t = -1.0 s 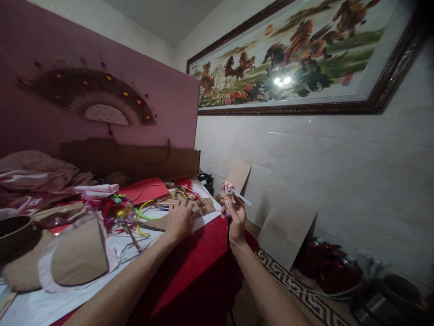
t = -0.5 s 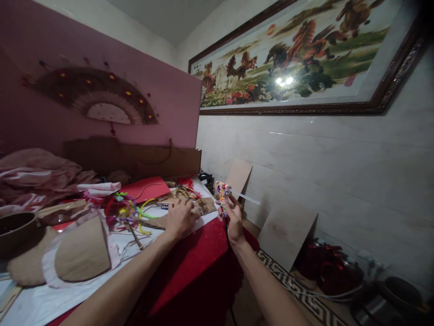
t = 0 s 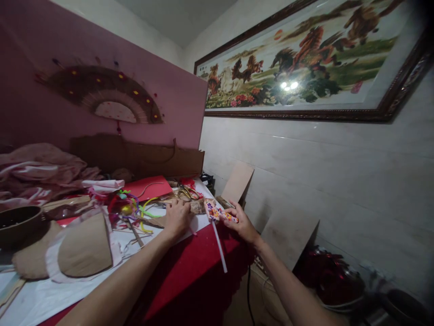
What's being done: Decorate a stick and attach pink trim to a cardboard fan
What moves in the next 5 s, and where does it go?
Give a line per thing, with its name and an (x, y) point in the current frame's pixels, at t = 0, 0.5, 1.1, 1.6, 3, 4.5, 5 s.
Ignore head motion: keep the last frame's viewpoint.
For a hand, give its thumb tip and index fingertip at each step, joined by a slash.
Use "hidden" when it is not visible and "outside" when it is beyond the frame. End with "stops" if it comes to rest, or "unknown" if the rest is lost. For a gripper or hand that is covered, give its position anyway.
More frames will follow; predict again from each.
left hand: (192, 211)/(189, 211) (191, 208)/(189, 211) (192, 207)/(190, 211) (188, 184)/(186, 193) (73, 221)/(73, 226) outside/(136, 314) outside/(138, 310)
right hand: (223, 220)/(227, 201) (229, 218)/(231, 200) (226, 215)/(229, 201) (229, 202)/(227, 209) (111, 220)/(112, 226) unknown

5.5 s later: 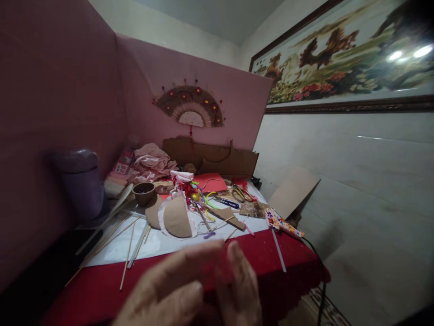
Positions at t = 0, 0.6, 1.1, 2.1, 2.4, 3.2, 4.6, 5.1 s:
cardboard fan with pink trim: (177, 216) (177, 216) (174, 218) (173, 214) (177, 206) (192, 196) (183, 190) (183, 189)
left hand: (200, 262)/(216, 243) (170, 204)/(167, 199) (174, 198)/(172, 196) (175, 198)/(175, 192) (182, 191)/(180, 182) (184, 183)/(191, 177) (172, 176)/(184, 176) (171, 175)/(187, 175)

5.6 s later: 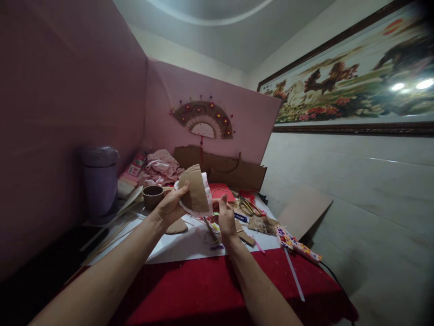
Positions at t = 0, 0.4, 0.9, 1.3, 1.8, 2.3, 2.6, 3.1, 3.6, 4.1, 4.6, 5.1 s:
cardboard fan with pink trim: (195, 191) (193, 191) (192, 192) (193, 193) (192, 193) (190, 195) (190, 196) (187, 196) (187, 195) (188, 195) (188, 194) (193, 190)
left hand: (190, 184)/(196, 180) (189, 183)/(194, 180) (189, 184)/(194, 183) (190, 185)/(195, 182) (190, 188)/(194, 179) (184, 182)/(190, 171) (180, 177)/(187, 171) (178, 181)/(185, 170) (176, 178)/(182, 166) (183, 186)/(189, 172) (185, 196)/(190, 173) (190, 197)/(195, 178)
right hand: (224, 194)/(210, 208) (212, 198)/(209, 208) (207, 206)/(206, 211) (216, 196)/(208, 208) (201, 211)/(206, 215) (200, 213)/(205, 216) (200, 212)/(206, 216) (200, 214)/(205, 217) (200, 212)/(205, 216) (200, 213)/(205, 217) (200, 212)/(205, 216) (203, 208)/(208, 212)

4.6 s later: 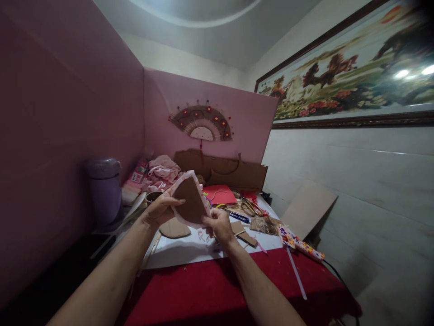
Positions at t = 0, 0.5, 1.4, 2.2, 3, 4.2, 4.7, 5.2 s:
cardboard fan with pink trim: (189, 199) (193, 196) (191, 187) (191, 188) (190, 192) (196, 198) (196, 201) (193, 202)
left hand: (186, 202)/(190, 179) (190, 203)/(195, 184) (192, 193)/(191, 177) (191, 196)/(193, 180) (191, 193)/(193, 181) (190, 191)/(197, 192) (190, 189)/(198, 184) (194, 201)/(198, 192)
right hand: (202, 216)/(207, 219) (204, 212)/(209, 215) (205, 210)/(208, 206) (209, 203)/(206, 206) (209, 212)/(201, 205) (202, 213)/(209, 217) (199, 215)/(203, 213) (217, 200)/(200, 209)

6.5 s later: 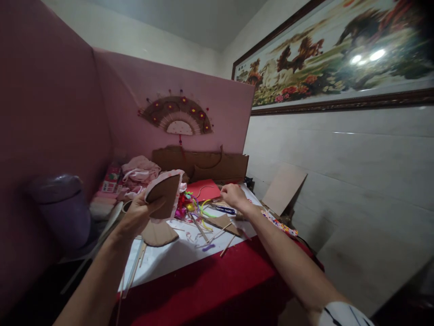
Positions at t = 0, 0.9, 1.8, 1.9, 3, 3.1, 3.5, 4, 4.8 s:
cardboard fan with pink trim: (164, 196) (172, 203) (176, 207) (176, 207) (177, 209) (177, 209) (177, 209) (178, 212) (172, 213)
blue utility knife: (224, 209) (219, 190) (207, 187) (207, 186) (208, 188) (208, 188) (210, 187) (210, 192) (218, 195)
left hand: (168, 201)/(167, 186) (172, 206)/(176, 196) (175, 212)/(179, 198) (175, 212)/(179, 196) (178, 214)/(180, 200) (178, 214)/(181, 201) (177, 214)/(180, 200) (173, 218)/(179, 201) (169, 221)/(179, 203)
right hand: (223, 195)/(220, 196) (220, 188)/(219, 193) (207, 188)/(205, 191) (208, 187)/(206, 190) (208, 189)/(206, 191) (208, 189)/(206, 191) (210, 188)/(209, 191) (210, 190)/(211, 200) (223, 196)/(218, 205)

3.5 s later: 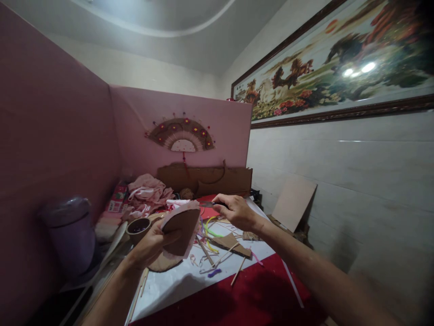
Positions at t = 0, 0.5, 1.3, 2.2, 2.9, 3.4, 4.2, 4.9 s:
cardboard fan with pink trim: (181, 229) (182, 233) (175, 235) (182, 239) (185, 242) (186, 242) stops
blue utility knife: (213, 206) (213, 210) (220, 215) (227, 221) (229, 221) stops
left hand: (181, 235)/(184, 219) (177, 240)/(183, 221) (172, 244)/(182, 223) (178, 250)/(185, 230) (181, 254)/(191, 230) (182, 256)/(192, 234) (184, 255)/(193, 236) (185, 256)/(194, 237)
right hand: (213, 206)/(213, 210) (214, 208)/(215, 219) (226, 216)/(222, 225) (229, 223)/(226, 229) (231, 225)/(227, 228) stops

